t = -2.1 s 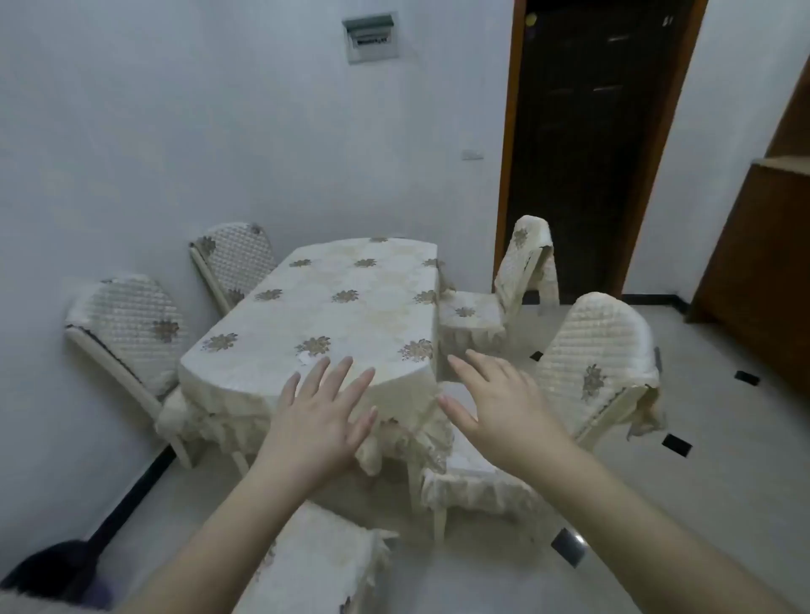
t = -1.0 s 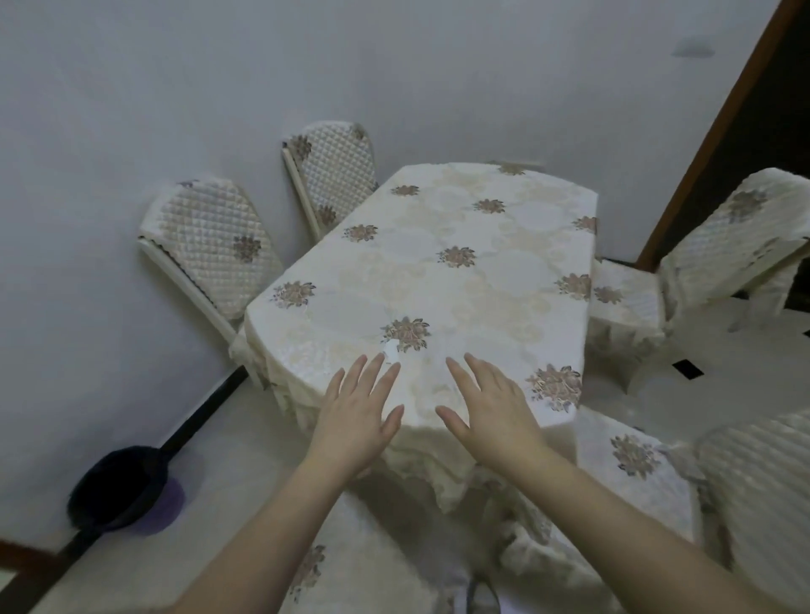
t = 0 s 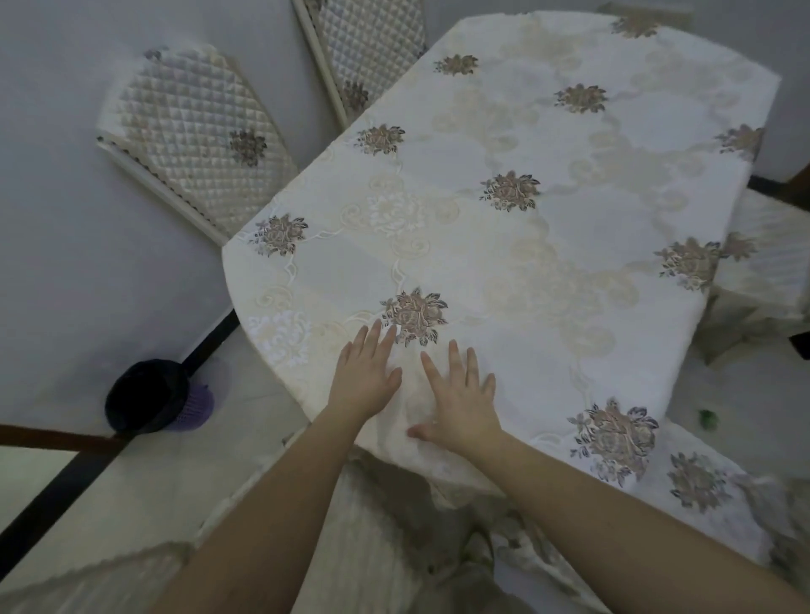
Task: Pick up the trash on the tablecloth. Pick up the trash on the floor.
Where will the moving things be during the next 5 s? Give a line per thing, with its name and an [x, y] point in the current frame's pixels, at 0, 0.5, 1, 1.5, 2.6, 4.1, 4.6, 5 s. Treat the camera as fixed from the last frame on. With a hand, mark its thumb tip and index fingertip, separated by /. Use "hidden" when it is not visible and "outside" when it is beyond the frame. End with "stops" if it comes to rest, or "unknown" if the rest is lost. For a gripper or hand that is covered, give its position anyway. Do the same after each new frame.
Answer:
crumpled white tissue: hidden hidden [461, 395] [460, 403] outside hidden hidden hidden
torn white paper piece: hidden hidden [363, 369] [358, 419] outside hidden hidden hidden
left hand: [398, 367]/[391, 325] [384, 375]/[392, 355] [366, 373]/[372, 354] [362, 418]/[371, 398] outside unknown
right hand: [407, 430]/[426, 352] [457, 385]/[439, 359] [450, 373]/[465, 387] [438, 373]/[456, 410] outside unknown

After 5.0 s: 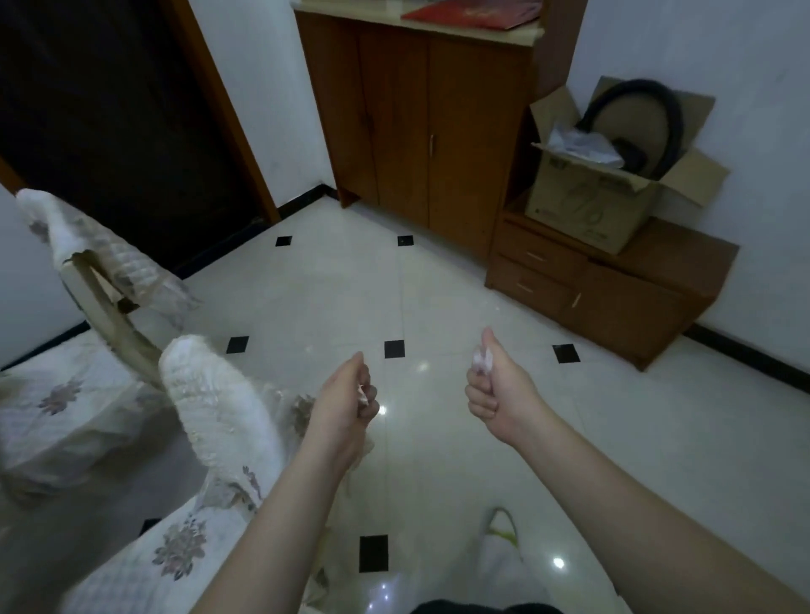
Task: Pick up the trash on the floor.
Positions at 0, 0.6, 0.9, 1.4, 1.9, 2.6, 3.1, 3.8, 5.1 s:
crumpled white tissue: [483, 361] [452, 255] [383, 233] [316, 187] [283, 164] [169, 204] [158, 255] [145, 314] [216, 401]
torn white paper piece: [362, 395] [363, 296] [306, 270] [258, 233] [245, 213] [155, 275] hidden hidden hidden
left hand: [365, 357]/[361, 378] [361, 270]/[369, 272] [303, 251]/[306, 250] [253, 217]/[256, 216] [243, 199]/[235, 201] [138, 264]/[136, 269] [118, 295]/[105, 294] [168, 351]/[158, 355] [250, 435]/[245, 439]
right hand: [483, 327]/[480, 369] [433, 243]/[429, 238] [363, 204]/[367, 227] [300, 187]/[302, 199] [266, 155]/[285, 161] [154, 212]/[168, 213] [105, 244]/[126, 239] [140, 323]/[148, 313] [213, 407]/[216, 399]

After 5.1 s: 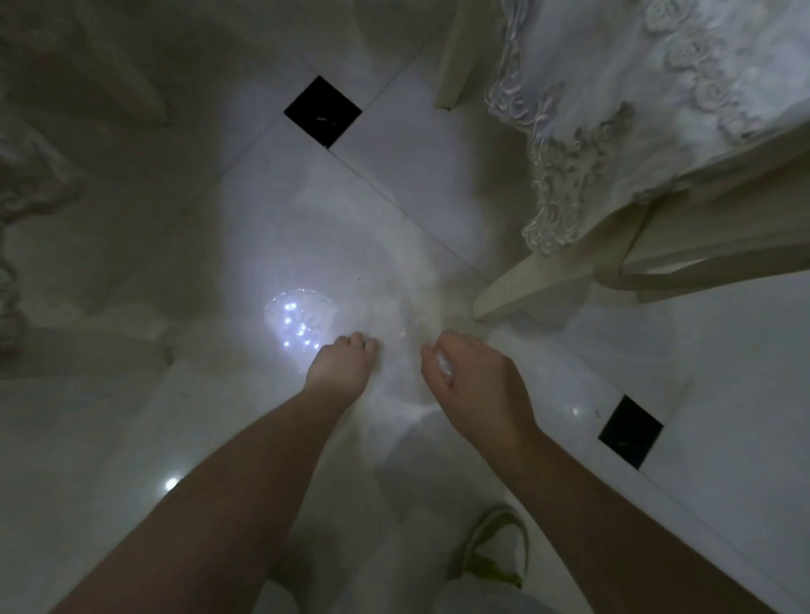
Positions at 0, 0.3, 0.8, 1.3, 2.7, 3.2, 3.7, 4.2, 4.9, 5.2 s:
crumpled white tissue: [444, 366] [484, 395] hidden hidden hidden hidden hidden hidden outside hidden
left hand: [357, 358]/[365, 342] [350, 381]/[361, 360] unknown
right hand: [428, 347]/[450, 369] [457, 372]/[492, 411] unknown

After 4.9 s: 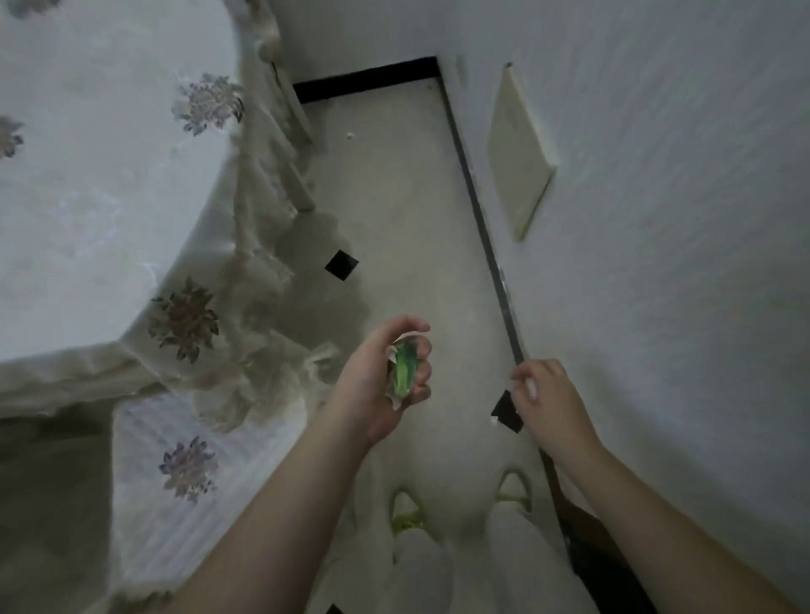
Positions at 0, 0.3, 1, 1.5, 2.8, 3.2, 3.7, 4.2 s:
crumpled white tissue: [530, 387] hidden hidden hidden [394, 271] [454, 104] outside outside
torn white paper piece: [396, 396] [429, 383] [445, 418] [436, 438] hidden hidden [284, 40] outside
green wrapper: [404, 367] [432, 364] [445, 403] [434, 423] [148, 370] [202, 155] [281, 1] outside
left hand: [422, 326]/[428, 332] [437, 335]/[443, 338] [449, 387]/[455, 386] [438, 406]/[442, 404] [172, 309]/[188, 308] [220, 90]/[233, 80] outside outside
right hand: [518, 384]/[511, 377] [508, 369]/[500, 353] [492, 430]/[488, 412] [494, 423]/[490, 420] [346, 251]/[403, 295] [422, 91]/[464, 112] outside outside

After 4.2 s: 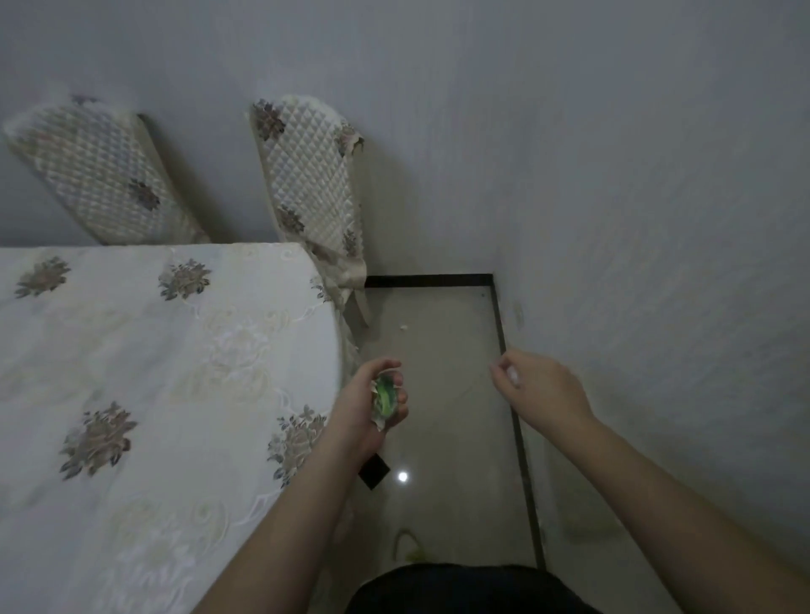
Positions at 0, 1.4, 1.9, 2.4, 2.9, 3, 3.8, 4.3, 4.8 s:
crumpled white tissue: [514, 376] [455, 181] [444, 216] [439, 282] [436, 307] [437, 308] [438, 282] [439, 215] [421, 172]
green wrapper: [385, 396] [390, 217] hidden hidden hidden hidden hidden hidden [368, 173]
small white paper wad: [404, 327] [404, 327] [404, 327] [404, 327] [404, 327] [406, 323] [403, 279] [400, 238] [359, 174]
left hand: [397, 366]/[401, 368] [393, 206]/[398, 208] [401, 240]/[398, 243] [408, 299]/[402, 297] [412, 326]/[403, 317] [412, 330]/[405, 320] [414, 308]/[409, 303] [410, 232]/[408, 228] [371, 158]/[372, 160]
right hand: [497, 365]/[506, 374] [447, 177]/[453, 184] [438, 212]/[440, 217] [434, 279]/[436, 281] [433, 304]/[435, 307] [434, 305]/[436, 308] [432, 282]/[438, 284] [429, 215]/[431, 219] [407, 171]/[412, 177]

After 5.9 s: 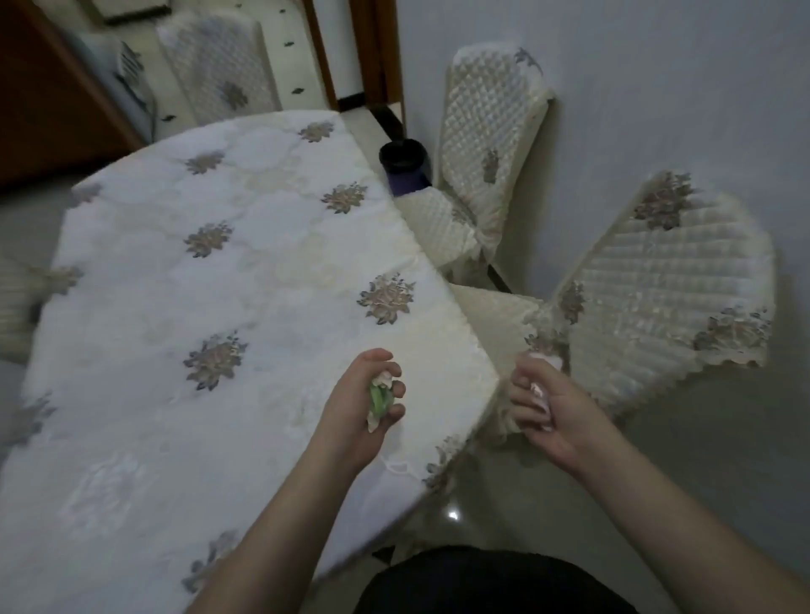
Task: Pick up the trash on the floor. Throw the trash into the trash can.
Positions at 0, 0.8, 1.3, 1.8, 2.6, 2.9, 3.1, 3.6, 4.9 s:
crumpled white tissue: [543, 390] [274, 419] outside outside outside outside outside outside outside
torn white paper piece: [372, 422] outside outside outside outside hidden hidden hidden outside
green wrapper: [380, 400] [173, 586] outside outside outside hidden hidden hidden outside
small white paper wad: [383, 379] outside hidden hidden hidden hidden hidden hidden hidden
left hand: [393, 369]/[392, 358] [146, 537]/[145, 537] outside outside unknown
right hand: [509, 365]/[527, 368] [224, 402]/[244, 416] outside outside outside outside outside outside outside

